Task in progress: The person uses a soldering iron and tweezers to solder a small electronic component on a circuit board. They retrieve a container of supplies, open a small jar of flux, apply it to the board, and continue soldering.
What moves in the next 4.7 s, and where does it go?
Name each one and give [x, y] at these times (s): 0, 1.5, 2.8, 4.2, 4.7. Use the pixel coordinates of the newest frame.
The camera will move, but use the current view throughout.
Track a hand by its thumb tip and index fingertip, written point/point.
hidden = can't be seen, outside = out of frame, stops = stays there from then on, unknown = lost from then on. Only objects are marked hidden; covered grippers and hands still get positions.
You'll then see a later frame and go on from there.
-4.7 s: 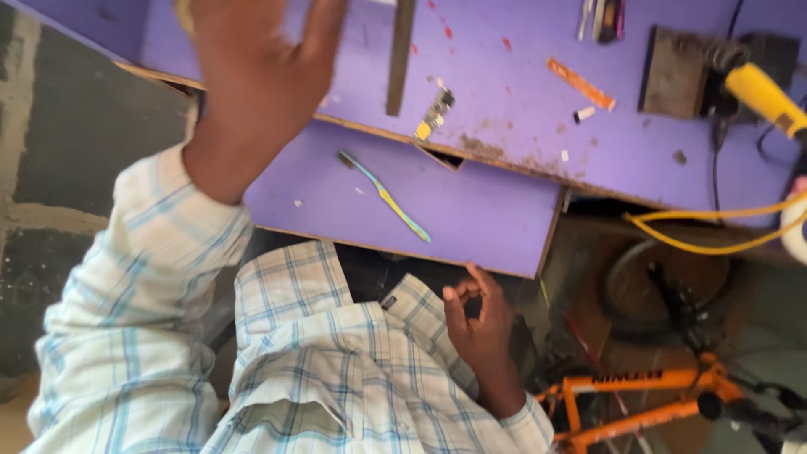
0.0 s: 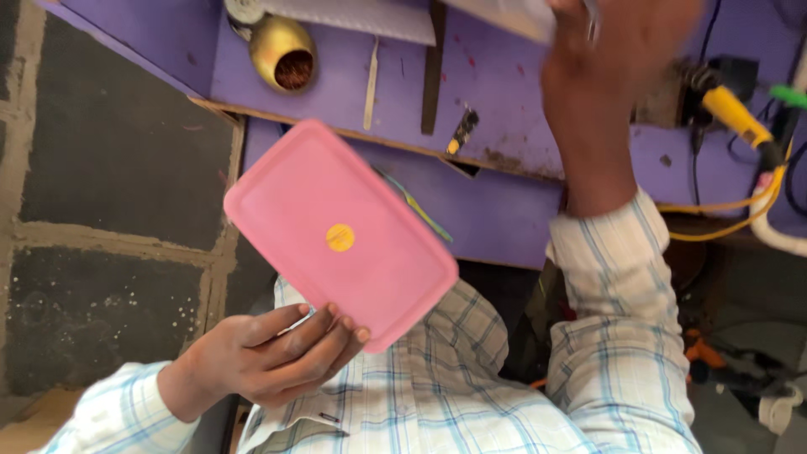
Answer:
clear plastic supply container: [511, 15] [406, 216] [413, 211] stops
translucent lid with round sticker: [511, 10] [407, 212] [413, 207] [432, 343] [559, 260]
round yellow soldering paste tin: hidden [366, 209] [379, 199] stops
left hand: [335, 340]/[359, 331] [381, 266]/[331, 190] [368, 247]/[332, 185] [378, 247]/[386, 155] [375, 246]/[378, 148]
right hand: [577, 41]/[607, 15] [425, 291]/[441, 280] [464, 304]/[513, 216] [533, 361]/[535, 343] [579, 299]/[580, 305]

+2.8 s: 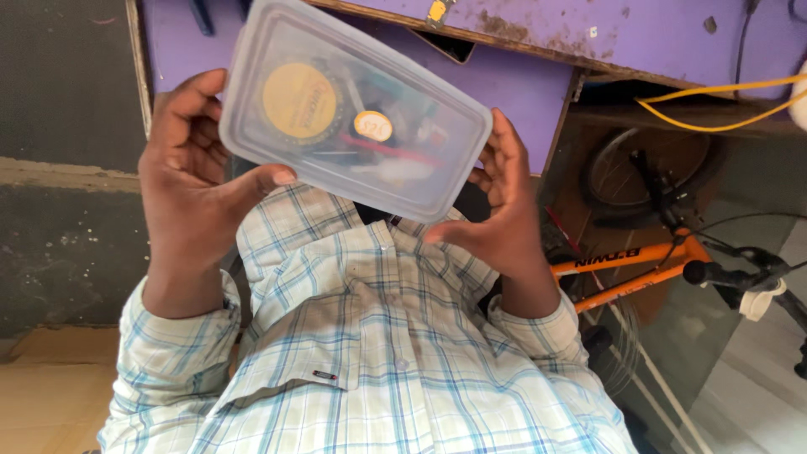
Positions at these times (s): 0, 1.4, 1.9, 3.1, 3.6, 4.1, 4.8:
translucent lid with round sticker: [357, 111] [381, 294] [559, 170] [526, 124] stops
round yellow soldering paste tin: [300, 101] [303, 110] [308, 107] [330, 140] hidden hidden hidden
left hand: [291, 173]/[228, 84] [320, 169]/[303, 29] [317, 168]/[290, 18] [322, 154]/[322, 88] [426, 72]/[452, 23] [412, 93]/[417, 31] [181, 107]/[162, 75]
right hand: [431, 237]/[497, 115] [509, 312]/[514, 289] [580, 217]/[580, 225] [422, 147]/[413, 128] [619, 45]/[631, 34] [606, 63]/[626, 74] [508, 204]/[522, 190]

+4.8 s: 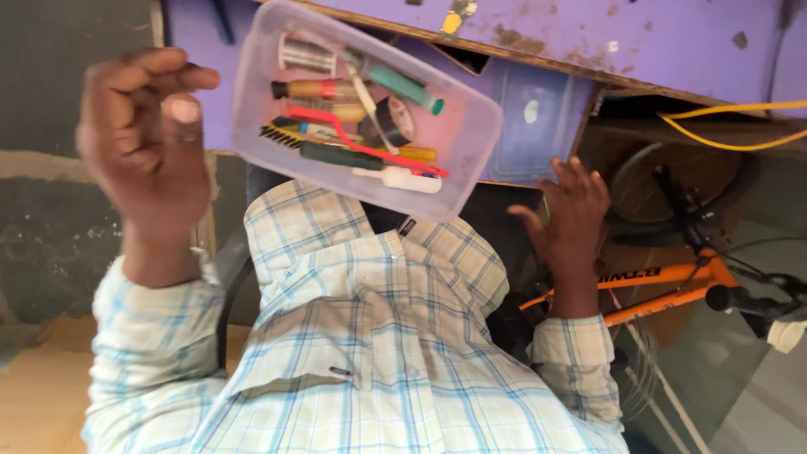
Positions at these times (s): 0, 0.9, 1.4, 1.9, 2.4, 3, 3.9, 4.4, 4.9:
pink lidded plastic box: hidden hidden hidden hidden hidden hidden [327, 109] [330, 127] [371, 144]
clear plastic supply container: [366, 113] [366, 113] [375, 129] [386, 133] [398, 109] [378, 119] hidden hidden hidden
translucent lid with round sticker: [533, 113] [408, 129] [371, 124] [384, 129] [399, 102] [378, 114] hidden hidden hidden
left hand: [192, 97]/[174, 64] [245, 182]/[238, 67] [262, 88]/[235, 23] [238, 40]/[234, 46] [293, 76]/outside [272, 118]/outside outside [245, 128]/[207, 89] [296, 138]/[263, 107]
right hand: [523, 203]/[538, 189] [525, 146]/[543, 131] [478, 156]/[518, 100] [497, 145]/[507, 81] [524, 147]/[548, 39] [515, 139]/[534, 34] outside unknown

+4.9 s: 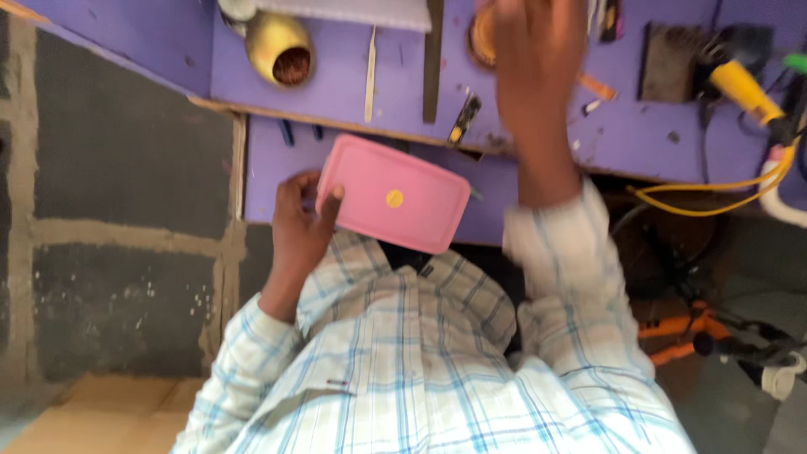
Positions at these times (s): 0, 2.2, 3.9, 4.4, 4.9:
left hand: [339, 195]/[314, 176] [457, 94]/[449, 65] unknown

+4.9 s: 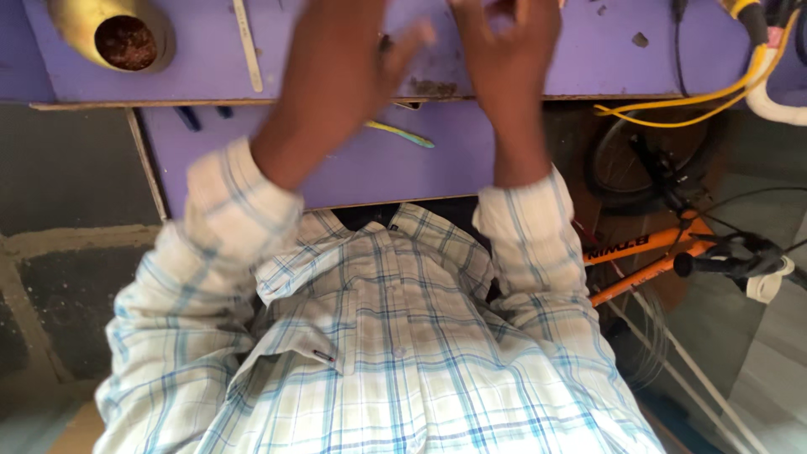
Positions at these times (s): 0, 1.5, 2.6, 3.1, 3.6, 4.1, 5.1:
small white jar with orange and blue label: hidden [374, 211] [362, 196] [377, 200] [383, 201] [390, 198] [396, 205]
small orange-topped jar cap: hidden [388, 208] [457, 81] hidden hidden hidden hidden
left hand: [424, 58]/[404, 12] [386, 223]/[382, 186] [378, 200]/[365, 172] [383, 201]/[378, 181] [391, 209]/[389, 184] [398, 210]/[392, 176] [399, 213]/[398, 185]
right hand: [461, 8]/outside [385, 220]/[393, 187] [430, 167]/[435, 171] [384, 214]/[390, 207] [404, 199]/[408, 200] [435, 192]/[431, 195] [441, 197]/[435, 199]

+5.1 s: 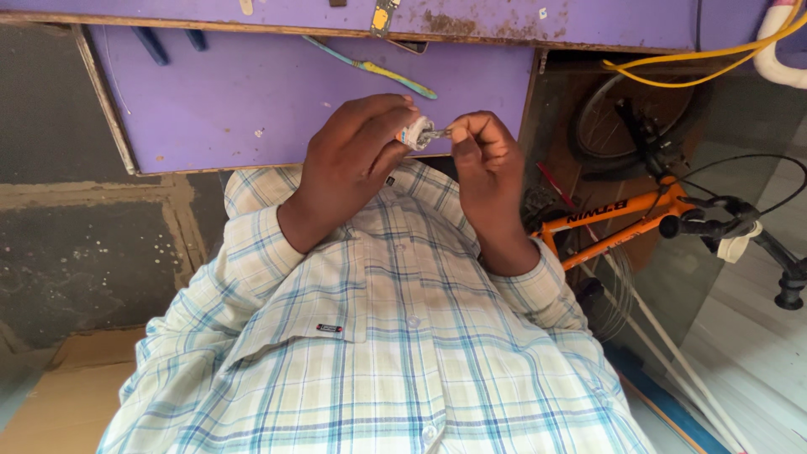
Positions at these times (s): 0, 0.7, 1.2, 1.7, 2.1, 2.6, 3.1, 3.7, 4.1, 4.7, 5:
small white jar with orange and blue label: [416, 131] [408, 127] [328, 77] [331, 92] [335, 96] [329, 95] [331, 94] [335, 95] stops
small metal blade: [438, 134] [424, 153] [384, 95] [409, 95] [429, 95] [455, 94] [475, 38] [460, 18] [463, 15] [454, 18] [455, 21]
left hand: [410, 148]/[413, 112] [415, 150]/[401, 103] [349, 92]/[323, 58] [349, 108]/[320, 73] [354, 112]/[326, 78] [347, 109]/[322, 75] [350, 110]/[325, 76] [352, 112]/[328, 79] stops
right hand: [457, 131]/[449, 135] [441, 139]/[440, 134] [477, 102]/[478, 98] [372, 87]/[385, 82] [376, 95]/[388, 93] [474, 74]/[468, 81] [495, 54]/[492, 36] [471, 35]/[475, 24] [470, 33]/[470, 17] [447, 38]/[453, 30] [447, 36]/[450, 33]

